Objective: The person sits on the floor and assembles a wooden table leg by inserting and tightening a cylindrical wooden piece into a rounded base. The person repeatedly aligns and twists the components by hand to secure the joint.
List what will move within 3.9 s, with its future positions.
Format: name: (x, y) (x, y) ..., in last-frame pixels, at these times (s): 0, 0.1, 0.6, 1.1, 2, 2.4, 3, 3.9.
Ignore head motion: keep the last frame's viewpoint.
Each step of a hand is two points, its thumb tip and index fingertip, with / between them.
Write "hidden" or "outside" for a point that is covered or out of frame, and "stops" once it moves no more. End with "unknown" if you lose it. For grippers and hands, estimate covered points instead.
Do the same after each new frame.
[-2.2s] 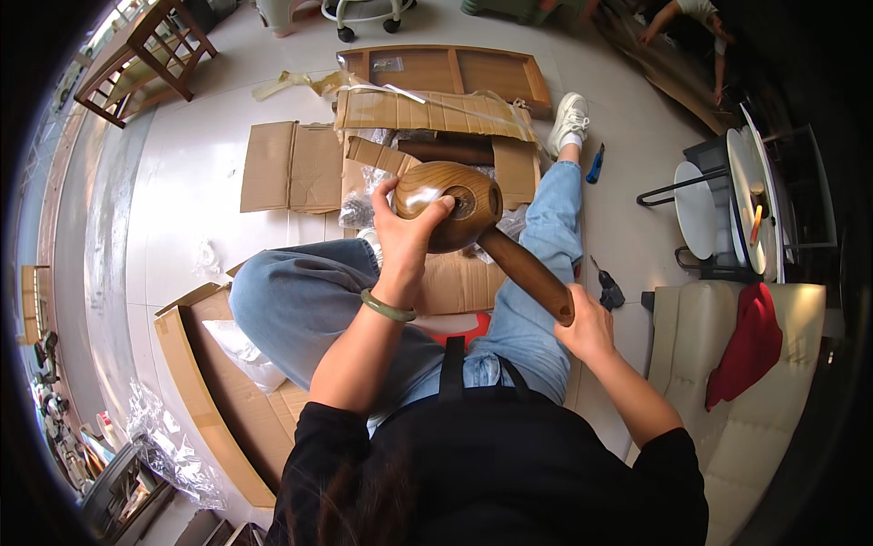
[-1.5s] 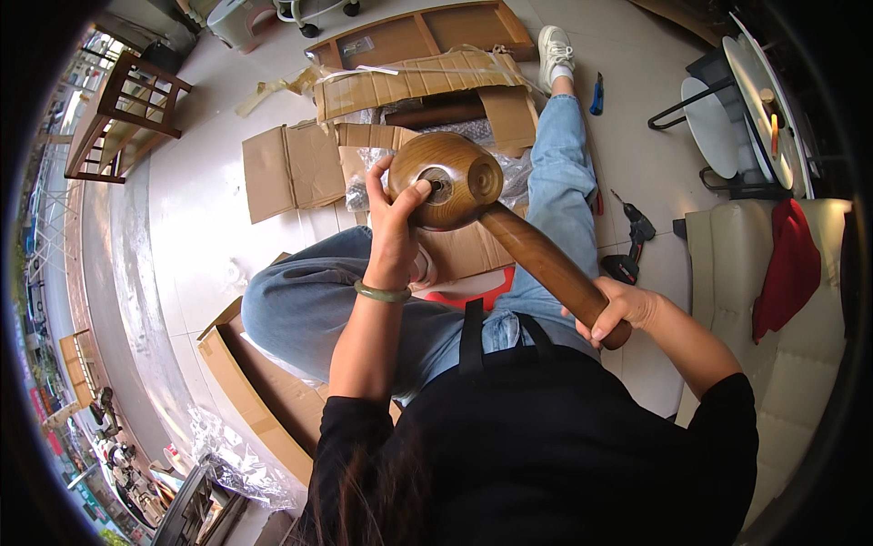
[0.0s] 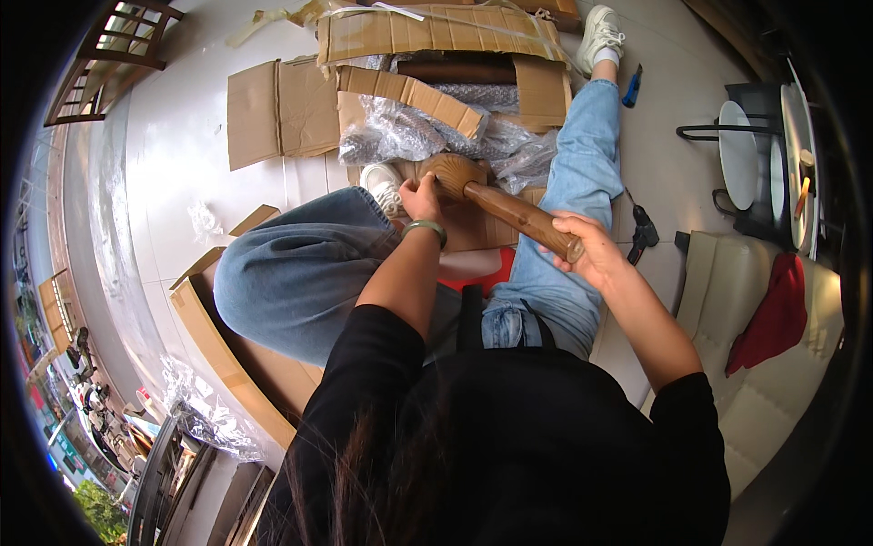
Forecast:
tapered wooden leg with side holes: (522, 220) (512, 222) (505, 225) (521, 208) (514, 216) (495, 249) (509, 233) (531, 175)
left hand: (430, 171)/(416, 179) (434, 174)/(411, 183) (468, 188)/(417, 157) (469, 182)/(422, 154) (454, 185)/(405, 159) (452, 178)/(454, 200) (463, 168)/(470, 179) (454, 198)/(464, 146)
right hand: (556, 219)/(543, 220) (543, 224)/(530, 229) (546, 272)/(537, 225) (563, 247)/(553, 215) (537, 235)/(537, 225) (510, 271)/(496, 263) (524, 243)/(508, 237) (583, 180)/(572, 164)

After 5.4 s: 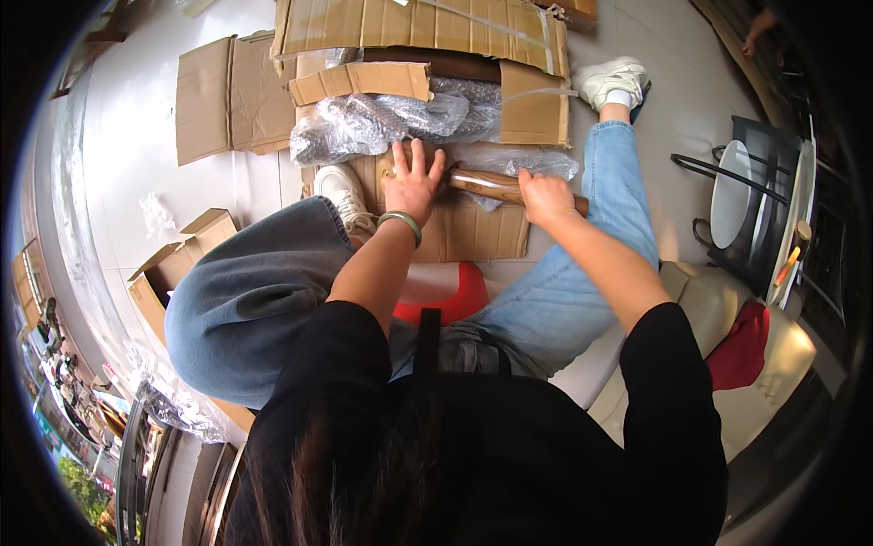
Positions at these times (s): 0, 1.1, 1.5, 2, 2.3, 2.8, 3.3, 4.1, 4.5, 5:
rounded wooden base: (417, 172) (412, 174) (415, 172) (409, 175) (411, 176) (404, 180) (407, 190) (421, 173) (418, 172) (410, 193)
tapered wooden leg with side holes: (513, 190) (490, 236) (489, 231) (487, 214) (491, 215) (479, 206) (492, 193) (490, 225) (491, 224) (470, 243)
smooth tapered wooden leg: (439, 64) (439, 64) (439, 64) (439, 64) (439, 64) (439, 64) (430, 63) (521, 106) (534, 131) (506, 137)
left hand: (420, 198)/(438, 152) (442, 184)/(422, 188) (461, 176)/(466, 187) (467, 174)/(471, 180) (471, 180)/(474, 183) (452, 175)/(456, 181) (454, 170)/(457, 174) (458, 194)/(462, 199) (437, 193)/(409, 153) (425, 223)/(401, 178)
right hand: (533, 201)/(528, 180) (518, 270)/(530, 235) (530, 264)/(530, 233) (538, 238)/(533, 217) (541, 250)/(536, 223) (491, 222)/(496, 200) (444, 85)/(436, 56) (479, 131)/(503, 105) (514, 126)/(533, 110) (489, 132)/(505, 119)

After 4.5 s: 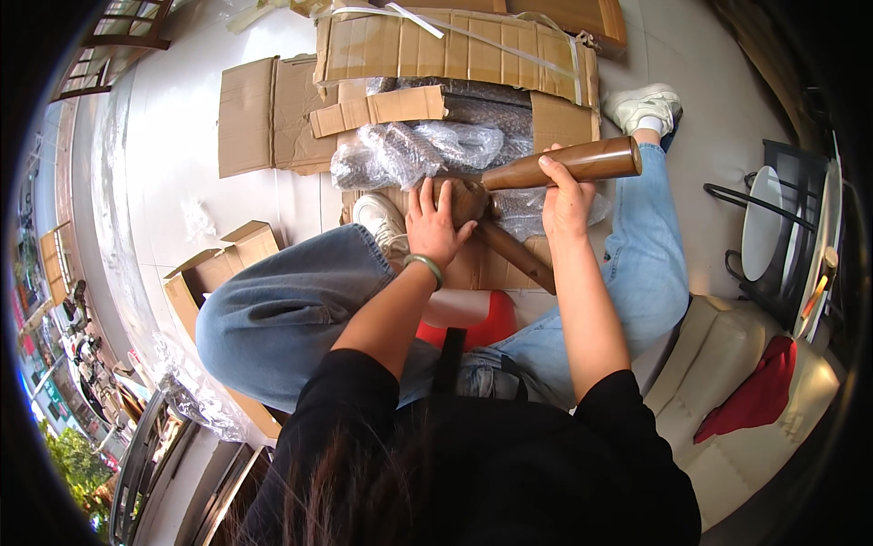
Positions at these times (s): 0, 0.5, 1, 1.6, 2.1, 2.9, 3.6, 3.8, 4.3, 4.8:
rounded wooden base: (453, 201) (445, 221) (442, 219) stops
tapered wooden leg with side holes: (520, 257) (500, 277) stops
smooth tapered wooden leg: (562, 165) (535, 170) (524, 166) (541, 165) (537, 174) (522, 179) (522, 186) stops
left hand: (471, 223)/(445, 183) (458, 251)/(436, 206) (462, 244)/(439, 200) (496, 214)/(489, 183) (487, 219)/(478, 190) (465, 230)/(449, 189) stops
right hand: (544, 159)/(564, 143) (521, 165)/(537, 151) (517, 164)/(524, 152) (574, 158)/(582, 120) (583, 172)/(568, 134) (565, 153)/(575, 140) (572, 167)/(569, 153) (580, 178)/(570, 162) (597, 192)/(585, 175) (569, 177)/(569, 154)

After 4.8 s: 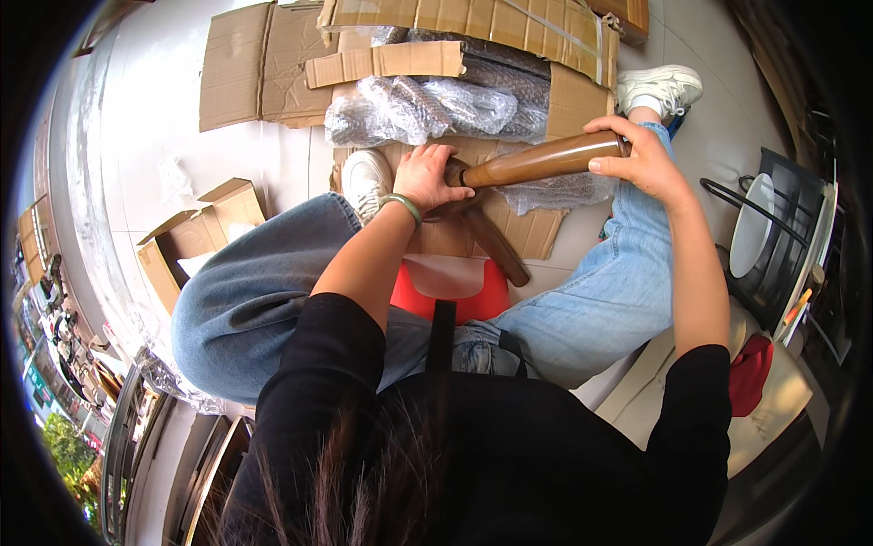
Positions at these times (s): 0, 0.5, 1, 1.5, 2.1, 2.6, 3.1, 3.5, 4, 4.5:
left hand: (468, 194)/(451, 152) (468, 194)/(450, 153) (469, 193)/(451, 152) (517, 189)/(507, 145) (544, 185)/(545, 148) (554, 180)/(555, 147) (542, 185)/(559, 158) (551, 167)/(551, 138) (547, 168)/(540, 139) (543, 173)/(542, 143)
right hand: (590, 155)/(590, 132) (589, 151)/(599, 140) (582, 127)/(596, 142) (575, 145)/(589, 138) (599, 176)/(594, 154) (600, 158)/(582, 135) (580, 147)/(570, 134) (588, 151)/(576, 134) (599, 172)/(584, 152) (589, 164)/(575, 146)

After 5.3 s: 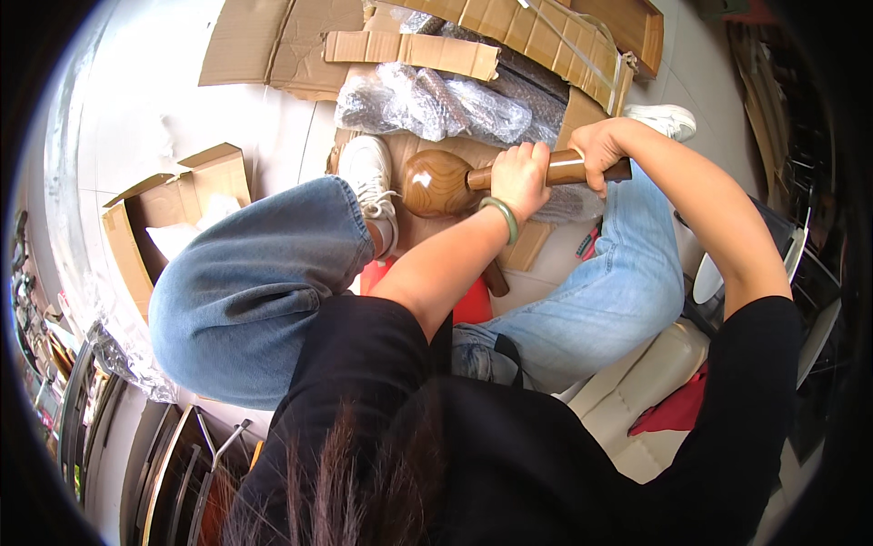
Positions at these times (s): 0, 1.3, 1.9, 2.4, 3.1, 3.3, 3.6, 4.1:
rounded wooden base: (436, 183) (436, 183) (436, 183) (436, 183) (436, 183) (436, 183) (450, 187) (448, 200)
tapered wooden leg with side holes: (494, 278) (494, 278) (494, 278) (494, 278) (494, 278) (494, 278) (481, 277) (498, 324)
smooth tapered wooden leg: (550, 169) (552, 167) (545, 170) (542, 170) (536, 172) (546, 191) (552, 207) (526, 250)
left hand: (543, 182)/(543, 159) (542, 180)/(541, 158) (537, 180)/(539, 160) (530, 178)/(529, 153) (523, 199)/(529, 174) (528, 197)/(529, 174) (520, 217)/(533, 189) (517, 250)/(520, 212)
right hand: (604, 194)/(589, 177) (604, 191)/(584, 170) (589, 194)/(575, 176) (577, 186)/(562, 165) (576, 195)/(561, 173) (573, 200)/(561, 171) (597, 241)/(592, 210) (528, 305)/(525, 263)

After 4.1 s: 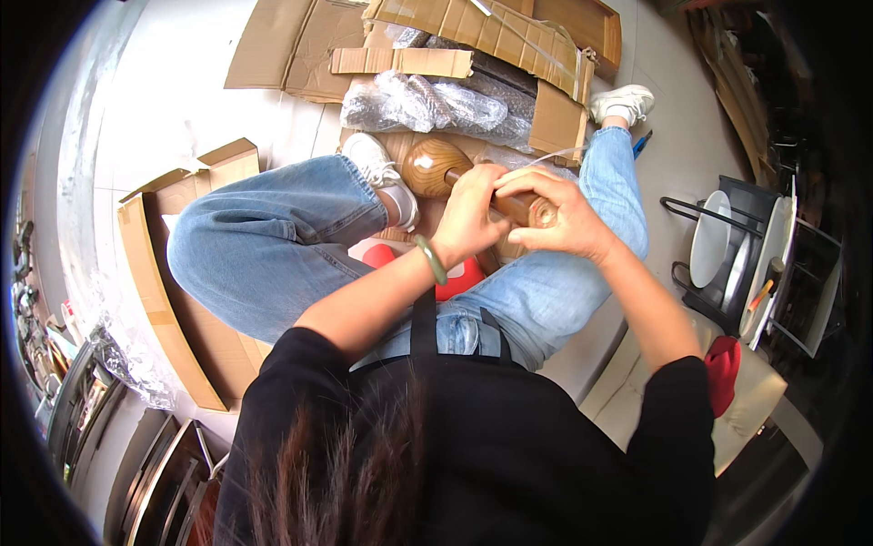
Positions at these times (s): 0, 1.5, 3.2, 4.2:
rounded wooden base: (436, 169) (453, 159) (480, 161) (456, 165)
smooth tapered wooden leg: (507, 199) (473, 200) (499, 204) (486, 220)
left hand: (503, 213)/(500, 174) (474, 180)/(480, 202) (495, 172)/(503, 191) (488, 173)/(503, 198)
right hand: (513, 238)/(504, 197) (455, 250)/(462, 253) (496, 214)/(497, 225) (489, 218)/(492, 225)

